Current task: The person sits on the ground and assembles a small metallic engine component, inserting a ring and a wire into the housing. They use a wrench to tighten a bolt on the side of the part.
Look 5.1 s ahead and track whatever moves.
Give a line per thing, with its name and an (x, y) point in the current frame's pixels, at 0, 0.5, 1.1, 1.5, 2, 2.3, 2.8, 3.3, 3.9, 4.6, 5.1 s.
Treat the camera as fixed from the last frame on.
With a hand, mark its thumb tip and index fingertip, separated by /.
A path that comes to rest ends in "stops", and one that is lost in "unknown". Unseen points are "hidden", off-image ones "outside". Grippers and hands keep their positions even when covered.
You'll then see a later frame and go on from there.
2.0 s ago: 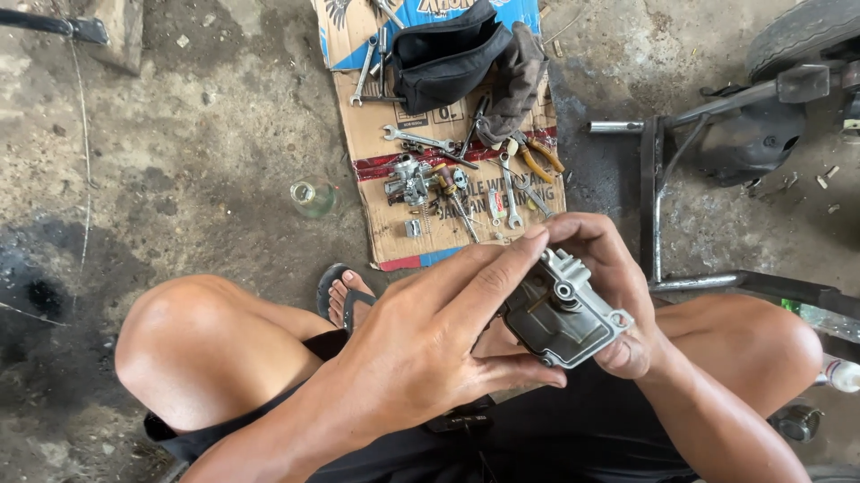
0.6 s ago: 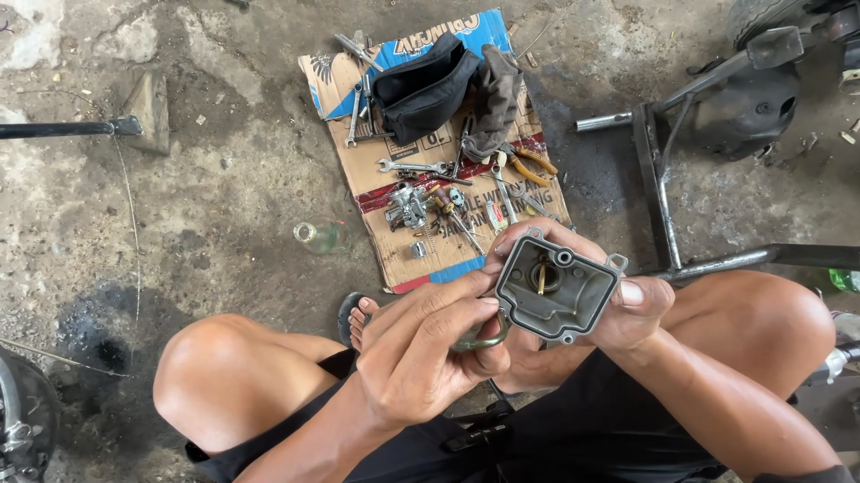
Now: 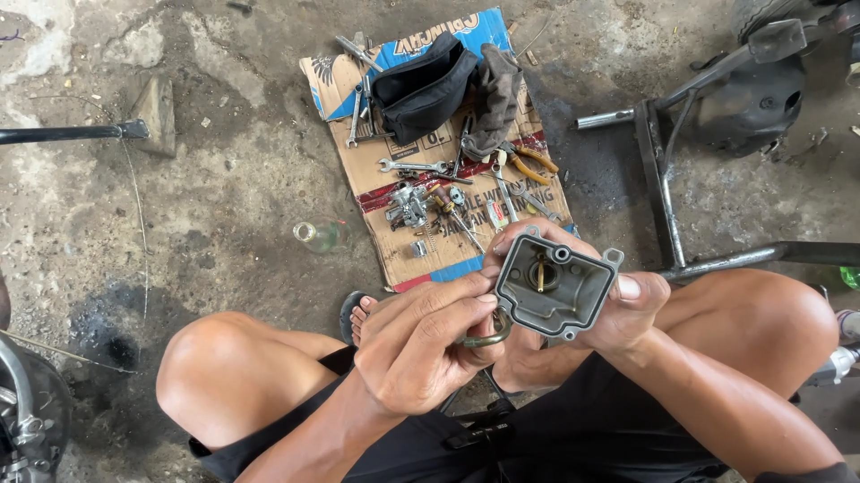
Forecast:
silver carburetor float bowl with hose: (555, 286) (572, 292) (553, 302) (547, 306) (541, 328) (544, 342) (546, 351) (543, 372) (562, 374) (571, 361) (561, 356)
left hand: (492, 316)/(487, 296) (515, 340)/(498, 305) (497, 314)/(483, 302) (484, 313)/(461, 301) (469, 340)/(473, 295) (533, 406)/(523, 305) (522, 374)/(504, 337) (502, 348)/(498, 311) (491, 380)/(443, 379) (412, 446)/(406, 336) (541, 414)/(514, 366)
right hand: (614, 291)/(499, 249) (643, 297)/(523, 251) (615, 318)/(526, 257) (622, 329)/(517, 267) (616, 362)/(510, 281) (595, 373)/(510, 290) (594, 355)/(517, 308) (596, 382)/(513, 315) (632, 401)/(531, 314) (637, 391)/(536, 305) (611, 385)/(529, 302)

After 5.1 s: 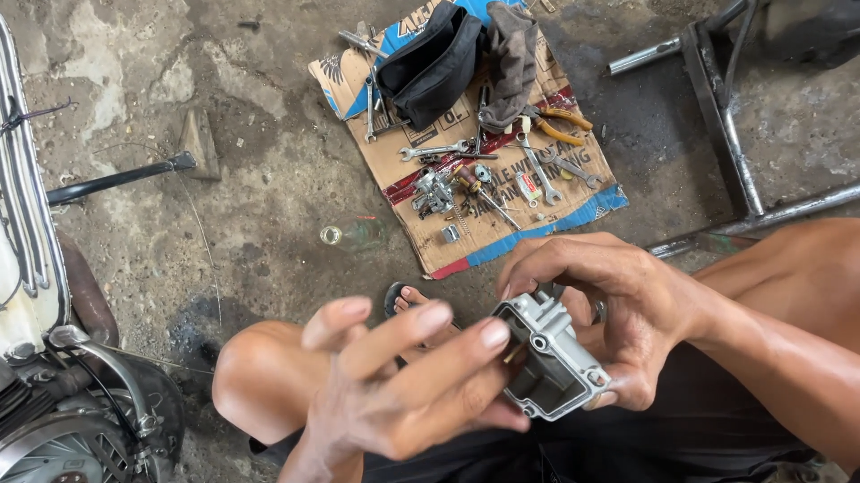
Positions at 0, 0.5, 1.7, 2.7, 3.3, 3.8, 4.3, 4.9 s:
silver carburetor float bowl with hose: (548, 356) (531, 327) (514, 312) (519, 301) (527, 286) (511, 289) (518, 298) (511, 310)
left hand: (530, 418)/(502, 367) (503, 365)/(474, 360) (504, 345)/(490, 313) (500, 314)/(476, 356) (475, 385)/(464, 383) (430, 298)/(443, 266) (468, 316)/(469, 255) (474, 303)/(461, 273)
right hand: (594, 390)/(515, 298) (570, 377)/(513, 273) (556, 369)/(532, 248) (553, 350)/(537, 226) (552, 347)/(548, 232) (544, 350)/(544, 229) (561, 370)/(542, 237) (545, 372)/(522, 252)

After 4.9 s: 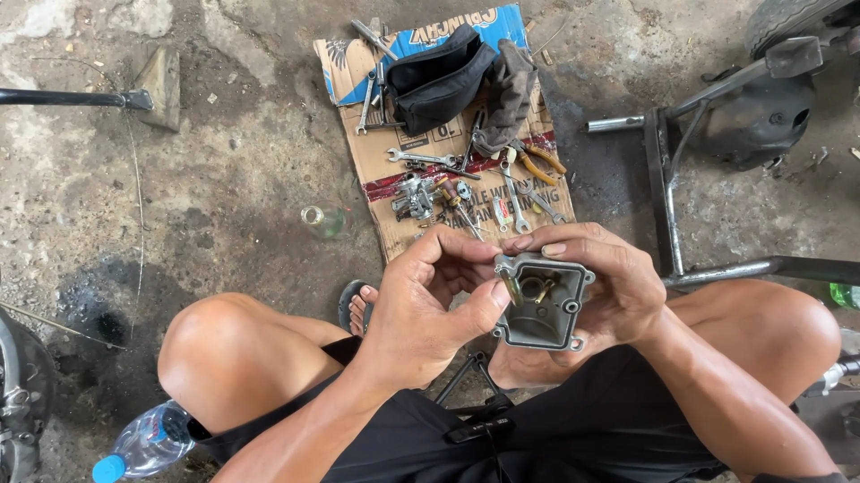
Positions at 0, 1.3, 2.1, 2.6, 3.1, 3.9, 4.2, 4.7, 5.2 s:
silver carburetor float bowl with hose: (540, 302) (420, 203) (381, 189) (405, 185) (406, 195) (421, 213) (430, 219) (442, 228) (447, 235)
dark open-end wrench: (543, 205) (543, 205) (535, 199) (532, 197) (552, 139) hidden hidden hidden (484, 325)
left hand: (503, 292)/(491, 263) (442, 234)/(402, 144) (393, 207)/(338, 134) (372, 189)/(373, 173) (353, 176)/(410, 193) (371, 193)/(429, 217) (375, 189)/(435, 213) (402, 205)/(447, 223) (415, 222)/(431, 227)
right hand: (565, 363)/(562, 250) (540, 166)/(528, 161) (519, 216)/(514, 215) (539, 213)/(549, 200) (561, 167)/(565, 163) (514, 253)/(510, 238) (514, 252)/(502, 233) (490, 264)/(472, 214) (476, 279)/(475, 224)

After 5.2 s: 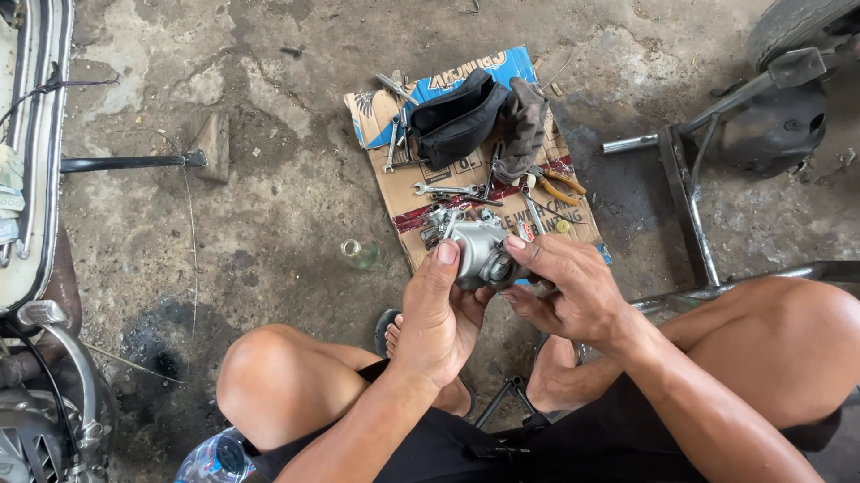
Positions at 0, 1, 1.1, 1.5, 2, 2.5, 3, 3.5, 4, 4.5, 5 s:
silver carburetor float bowl with hose: (480, 255) (477, 261) (477, 263) (476, 263) (522, 275) (525, 274) (549, 262) (538, 254) (478, 279) (462, 278) (470, 283)
dark open-end wrench: (531, 275) (517, 279) (518, 284) (586, 274) (594, 260) (594, 266) (615, 252) (608, 260) (549, 282) (527, 293) (525, 302)
left hand: (451, 244)/(465, 248) (449, 266)/(447, 253) (446, 262)/(453, 242) (436, 269)/(483, 243) (538, 343)/(474, 256) (444, 257)/(460, 256) (497, 271)/(497, 254) (405, 254)/(431, 259) (440, 252)/(479, 229) (423, 225)/(490, 234) (438, 230)/(509, 237)
right hand: (510, 291)/(505, 241) (500, 298)/(517, 266) (504, 304)/(523, 267) (521, 318)/(564, 234) (550, 323)/(544, 236) (551, 312)/(546, 234) (593, 295)/(565, 217) (541, 301)/(561, 217) (514, 324)/(512, 243) (519, 313)/(521, 270) (510, 316)/(510, 279)

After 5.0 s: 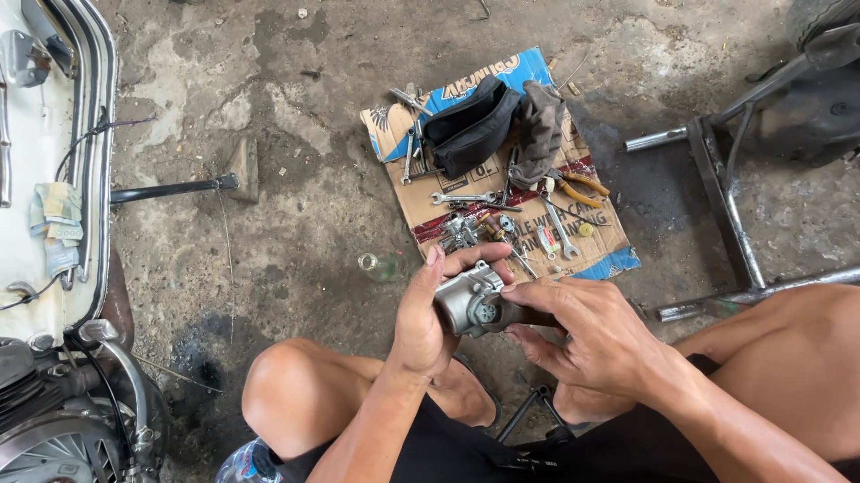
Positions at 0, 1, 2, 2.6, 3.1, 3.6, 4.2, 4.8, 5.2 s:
silver carburetor float bowl with hose: (469, 299) (474, 307) (472, 303) (475, 300) (476, 289) (477, 278) (480, 269) (466, 274) (440, 295)
dark open-end wrench: (529, 315) (517, 325) (508, 323) (505, 321) (504, 310) (501, 301) (500, 291) (490, 294) (578, 284)
left hand: (434, 249)/(509, 251) (466, 263)/(492, 255) (452, 279)/(457, 265) (451, 281)/(449, 272) (451, 275)/(447, 267) (454, 266)/(450, 259) (452, 258)/(450, 258) (437, 265)/(419, 256) (413, 282)/(413, 234)
right hand: (513, 330)/(510, 294) (506, 343)/(506, 307) (502, 343)/(513, 321) (498, 341)/(517, 328) (498, 332)/(514, 317) (496, 318)/(512, 308) (496, 305)/(509, 298) (491, 310)/(500, 285) (586, 299)/(604, 264)

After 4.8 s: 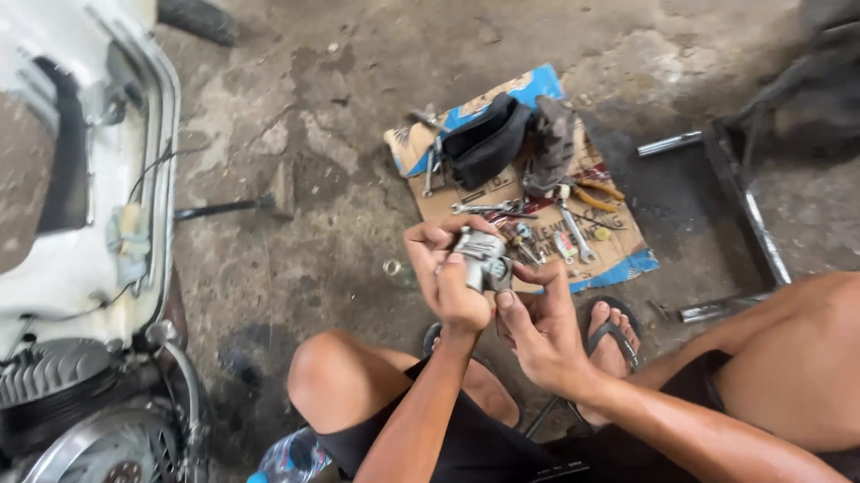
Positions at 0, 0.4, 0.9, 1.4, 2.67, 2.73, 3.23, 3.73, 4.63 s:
silver carburetor float bowl with hose: (481, 260) (459, 278) (467, 293) (477, 308) (526, 318) (525, 319) (585, 323) (570, 339) (576, 353)
dark open-end wrench: (505, 282) (581, 268) (576, 273) (572, 276) (614, 312) (616, 315) (652, 298) (640, 309) (645, 317)
left hand: (456, 252)/(441, 245) (436, 267)/(436, 226) (441, 287)/(435, 262) (465, 333)/(452, 292) (532, 425)/(513, 301) (544, 434)/(525, 305) (561, 410)/(485, 299) (588, 403)/(493, 308) (593, 418)/(496, 329)
right hand: (506, 297)/(514, 274) (589, 281)/(603, 249) (581, 291)/(600, 268) (578, 295)/(593, 268) (535, 355)/(599, 316) (538, 354)/(600, 317) (610, 337)/(603, 296) (588, 379)/(612, 322) (618, 357)/(613, 324)

